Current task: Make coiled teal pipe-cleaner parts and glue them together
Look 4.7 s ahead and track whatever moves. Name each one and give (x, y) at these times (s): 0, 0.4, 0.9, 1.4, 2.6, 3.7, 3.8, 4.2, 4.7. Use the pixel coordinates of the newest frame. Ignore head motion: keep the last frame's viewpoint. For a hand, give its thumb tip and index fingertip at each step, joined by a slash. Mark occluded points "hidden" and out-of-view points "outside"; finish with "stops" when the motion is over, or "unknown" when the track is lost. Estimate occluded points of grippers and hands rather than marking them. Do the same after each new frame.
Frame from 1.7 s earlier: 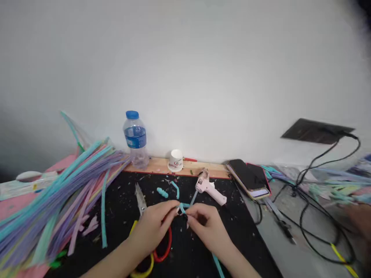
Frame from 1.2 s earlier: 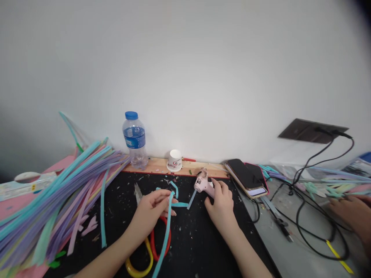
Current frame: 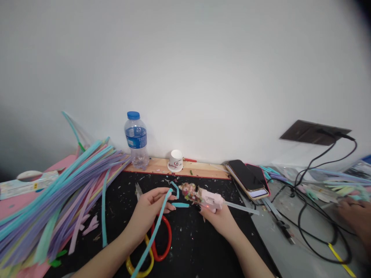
long teal pipe cleaner with coiled end: (155, 230) (157, 230) (162, 231) (158, 230) (189, 224) (191, 219) stops
left hand: (171, 193)/(172, 191) (173, 195)/(175, 193) (174, 196)/(176, 191) (171, 195)/(172, 190) (174, 206)/(180, 200) (179, 206)/(182, 206) (179, 206)/(182, 206) (180, 205)/(182, 207) (181, 210)/(183, 213)
right hand: (199, 207)/(196, 199) (195, 211)/(194, 210) (196, 209)/(193, 208) (197, 206)/(198, 211) (186, 214)/(185, 230) (187, 210)/(188, 228) (187, 209)/(189, 228) (188, 211)/(189, 227) (185, 211)/(189, 221)

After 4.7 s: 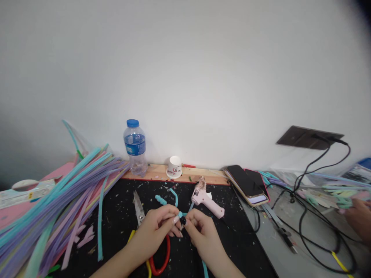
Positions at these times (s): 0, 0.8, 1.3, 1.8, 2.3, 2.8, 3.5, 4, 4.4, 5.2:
long teal pipe cleaner with coiled end: (191, 230) (195, 234) (196, 234) (196, 235) (196, 236) (195, 237) (195, 236) (195, 237) (194, 237) (196, 234)
left hand: (180, 218)/(183, 221) (182, 220)/(183, 223) (181, 220)/(183, 224) (181, 220)/(183, 225) (181, 220)/(182, 226) (182, 221)/(181, 228) (180, 219)/(181, 225) (179, 220)/(177, 231) (180, 220)/(177, 230) (173, 211)/(173, 215)
right hand: (184, 219)/(188, 230) (183, 219)/(190, 230) (185, 220)/(191, 230) (187, 222)/(191, 232) (187, 224)/(190, 234) (186, 225)/(190, 237) (188, 225)/(190, 234) (186, 229)/(186, 236) (185, 226)/(188, 235) (187, 219)/(192, 229)

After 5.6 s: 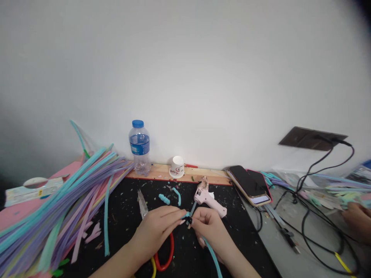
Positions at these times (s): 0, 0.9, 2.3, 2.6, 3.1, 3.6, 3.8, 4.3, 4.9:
scissors with red and yellow handles: (149, 235) (149, 235) (149, 235) (149, 235) (150, 238) (173, 240) (200, 245) (205, 207) (206, 207)
long teal pipe cleaner with coiled end: (205, 241) (196, 241) (185, 236) (191, 241) (182, 219) (179, 215) (181, 220) (190, 227) (192, 233)
left hand: (180, 221)/(189, 214) (179, 219)/(186, 211) (178, 210)/(181, 209) (179, 208)/(185, 207) (170, 198)/(173, 192) (158, 184)/(159, 181) (155, 182)/(157, 179) (166, 190)/(166, 188) (175, 200)/(167, 197)
right hand: (187, 218)/(194, 226) (187, 223)/(193, 234) (197, 216)/(191, 205) (189, 221)/(184, 215) (152, 263)/(155, 241) (185, 254)/(179, 232) (219, 259)/(206, 234) (212, 218)/(211, 211) (213, 216)/(212, 201)

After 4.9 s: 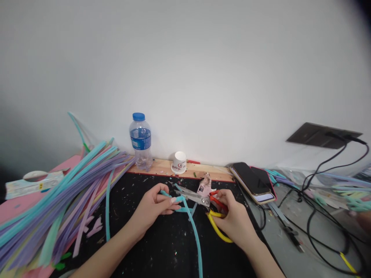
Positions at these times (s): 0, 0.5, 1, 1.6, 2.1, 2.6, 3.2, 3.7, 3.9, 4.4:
scissors with red and yellow handles: (209, 205) (208, 209) (208, 210) (207, 211) (207, 212) (207, 212) (211, 204) (172, 216) (153, 222) (155, 220)
long teal pipe cleaner with coiled end: (195, 230) (190, 234) (187, 235) (187, 234) (184, 233) (184, 233) (183, 228) (177, 233) (174, 235) (186, 238)
left hand: (177, 197)/(169, 194) (175, 201)/(169, 196) (174, 203)/(171, 197) (173, 200)/(172, 194) (174, 198)/(171, 191) (174, 198)/(170, 191) (168, 190)/(164, 185) (169, 197)/(169, 198) (173, 200)/(174, 200) (178, 207)/(183, 208)
right hand: (216, 213)/(216, 198) (217, 217)/(209, 199) (218, 216)/(210, 202) (216, 218)/(215, 215) (215, 220)/(218, 220) (215, 220)/(218, 219) (214, 211)/(216, 211) unknown

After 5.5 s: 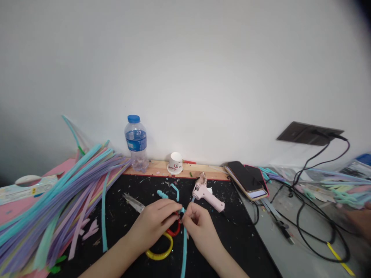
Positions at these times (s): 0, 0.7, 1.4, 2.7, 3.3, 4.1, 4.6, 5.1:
long teal pipe cleaner with coiled end: (185, 239) (179, 240) (147, 176) (205, 180) (209, 229) (208, 229) (203, 234) (213, 232)
left hand: (175, 215)/(184, 209) (173, 213)/(186, 208) (176, 200)/(179, 199) (179, 217)/(175, 229) (175, 205)/(186, 202) (180, 209)/(183, 210) (181, 208)/(181, 213) (181, 206)/(181, 214)
right hand: (184, 215)/(188, 223) (181, 211)/(184, 228) (203, 199)/(201, 187) (183, 215)/(188, 219) (190, 205)/(189, 203) (186, 208)/(187, 217) (186, 210)/(187, 220) (188, 208)/(190, 222)

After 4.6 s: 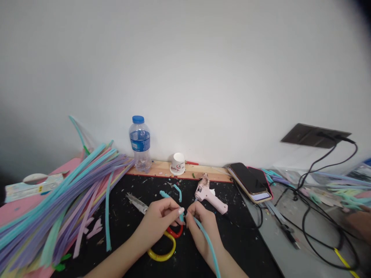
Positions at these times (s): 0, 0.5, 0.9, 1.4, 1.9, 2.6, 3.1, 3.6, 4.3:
long teal pipe cleaner with coiled end: (206, 236) (217, 234) (212, 238) (215, 238) (219, 235) (219, 236) (200, 234) (197, 240) (237, 218)
left hand: (184, 209)/(184, 214) (183, 207)/(184, 216) (182, 209)/(179, 222) (184, 211)/(180, 228) (181, 206)/(180, 221) (184, 210)/(177, 222) (180, 202)/(176, 227) (183, 207)/(177, 227) (183, 213)/(182, 232)
right hand: (188, 212)/(190, 221) (190, 209)/(192, 223) (188, 214)/(193, 228) (188, 213)/(194, 230) (189, 211)/(194, 228) (187, 210)/(192, 228) (189, 218)/(183, 221) (186, 220)/(181, 223) (187, 212)/(188, 223)

